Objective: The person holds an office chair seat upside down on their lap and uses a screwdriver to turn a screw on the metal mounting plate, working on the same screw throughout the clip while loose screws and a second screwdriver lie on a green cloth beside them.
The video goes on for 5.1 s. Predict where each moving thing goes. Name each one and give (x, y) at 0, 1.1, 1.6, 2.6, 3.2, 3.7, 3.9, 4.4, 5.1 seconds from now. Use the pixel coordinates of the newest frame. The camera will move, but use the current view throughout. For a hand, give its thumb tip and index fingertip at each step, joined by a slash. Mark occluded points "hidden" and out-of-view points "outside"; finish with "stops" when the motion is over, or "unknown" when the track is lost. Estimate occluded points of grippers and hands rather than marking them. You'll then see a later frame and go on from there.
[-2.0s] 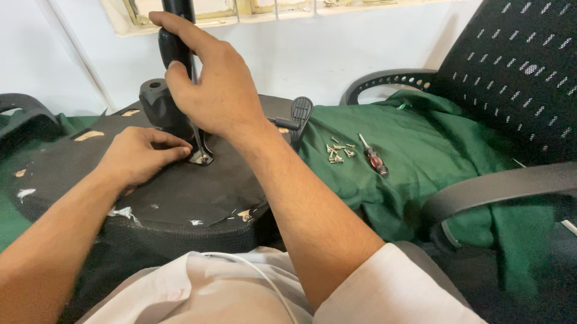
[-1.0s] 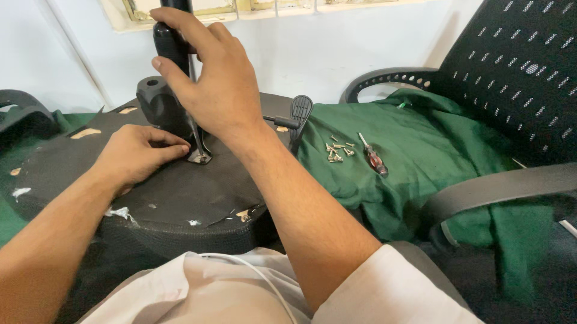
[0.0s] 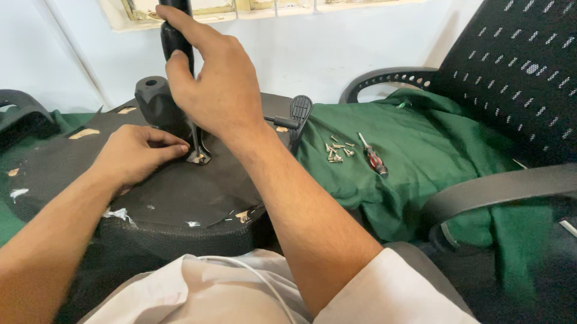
black-handled screwdriver: (181, 49) (181, 60) (182, 60) (185, 52) (176, 52) (179, 55) (179, 54) (181, 55) (179, 47)
right hand: (184, 63)/(168, 20) (164, 64)/(159, 26) (158, 62)/(156, 23) (180, 59)/(167, 19) (179, 68)/(156, 20) (160, 54)/(155, 19) (163, 55)/(155, 17) (164, 59)/(166, 25) (173, 58)/(157, 18)

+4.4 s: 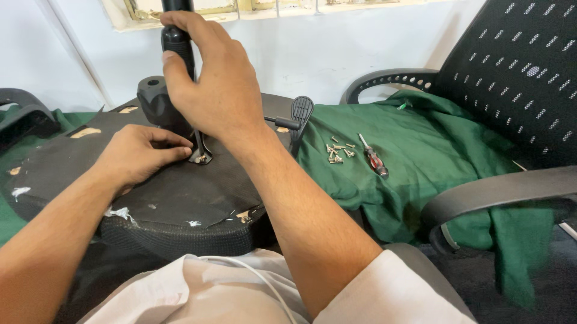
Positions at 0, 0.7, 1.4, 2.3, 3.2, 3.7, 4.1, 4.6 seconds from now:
left hand: (185, 153)/(188, 146) (180, 151)/(184, 143) (176, 150)/(183, 148) (190, 156)/(193, 151) (194, 160)/(195, 150) (193, 163)/(193, 157) (180, 150)/(183, 146) (181, 149)/(180, 146)
right hand: (167, 57)/(170, 24) (176, 56)/(161, 17) (173, 68)/(171, 25) (174, 54)/(164, 0) (174, 53)/(168, 2) (161, 64)/(161, 17) (174, 48)/(170, 2) (177, 50)/(174, 16)

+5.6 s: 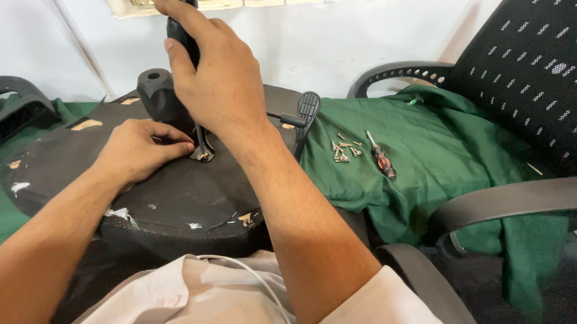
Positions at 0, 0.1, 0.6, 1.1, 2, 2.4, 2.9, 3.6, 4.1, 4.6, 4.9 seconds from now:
black-handled screwdriver: (188, 45) (186, 50) (189, 50) (190, 43) (205, 50) (192, 49) (195, 52) (193, 52) (193, 53) (198, 57) (199, 57)
left hand: (188, 148)/(186, 141) (189, 150)/(187, 143) (191, 152)/(191, 144) (189, 153)/(191, 145) (188, 150)/(189, 143) (193, 158)/(196, 148) stops
right hand: (168, 41)/(161, 4) (165, 55)/(166, 16) (176, 51)/(171, 10) (172, 36)/(171, 13) (185, 49)/(194, 18) (174, 53)/(174, 11) (183, 54)/(176, 7) (179, 52)/(173, 10) (179, 50)/(176, 20) (181, 53)/(173, 7) (179, 52)/(177, 11)

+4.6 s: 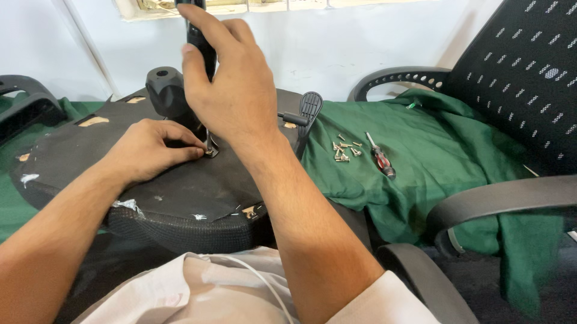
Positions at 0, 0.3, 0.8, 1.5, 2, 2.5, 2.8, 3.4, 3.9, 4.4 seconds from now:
right hand: (189, 50)/(182, 5) (187, 49)/(185, 9) (190, 54)/(186, 5) (182, 62)/(182, 11) (181, 67)/(181, 16) (181, 62)/(178, 9) (188, 63)/(182, 10) (196, 57)/(185, 1) (197, 65)/outside (176, 65)/(176, 8)

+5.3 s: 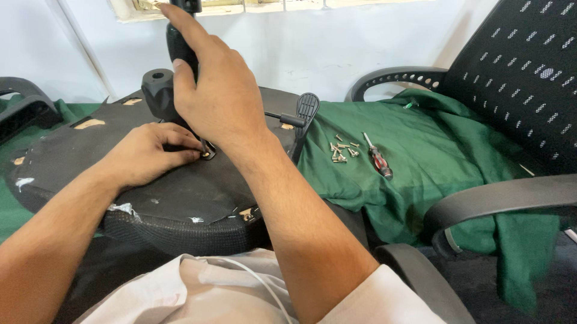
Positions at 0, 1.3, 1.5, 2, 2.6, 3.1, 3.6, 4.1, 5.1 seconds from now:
right hand: (176, 62)/(166, 5) (180, 63)/(173, 3) (169, 67)/(171, 7) (176, 59)/(179, 15) (168, 65)/(172, 18) (172, 64)/(171, 17) (171, 54)/(175, 21) stops

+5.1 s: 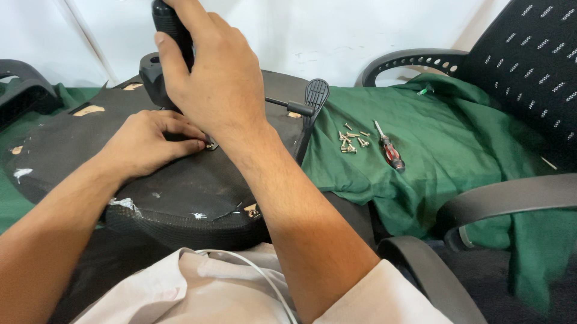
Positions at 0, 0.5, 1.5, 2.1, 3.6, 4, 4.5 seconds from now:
black-handled screwdriver: (180, 40) (184, 33) (189, 39) (184, 42) (194, 39) (193, 33) (188, 33)
right hand: (162, 37)/(167, 1) (178, 39)/outside (162, 40)/outside (159, 43)/outside (166, 35)/outside (177, 36)/outside (160, 24)/outside

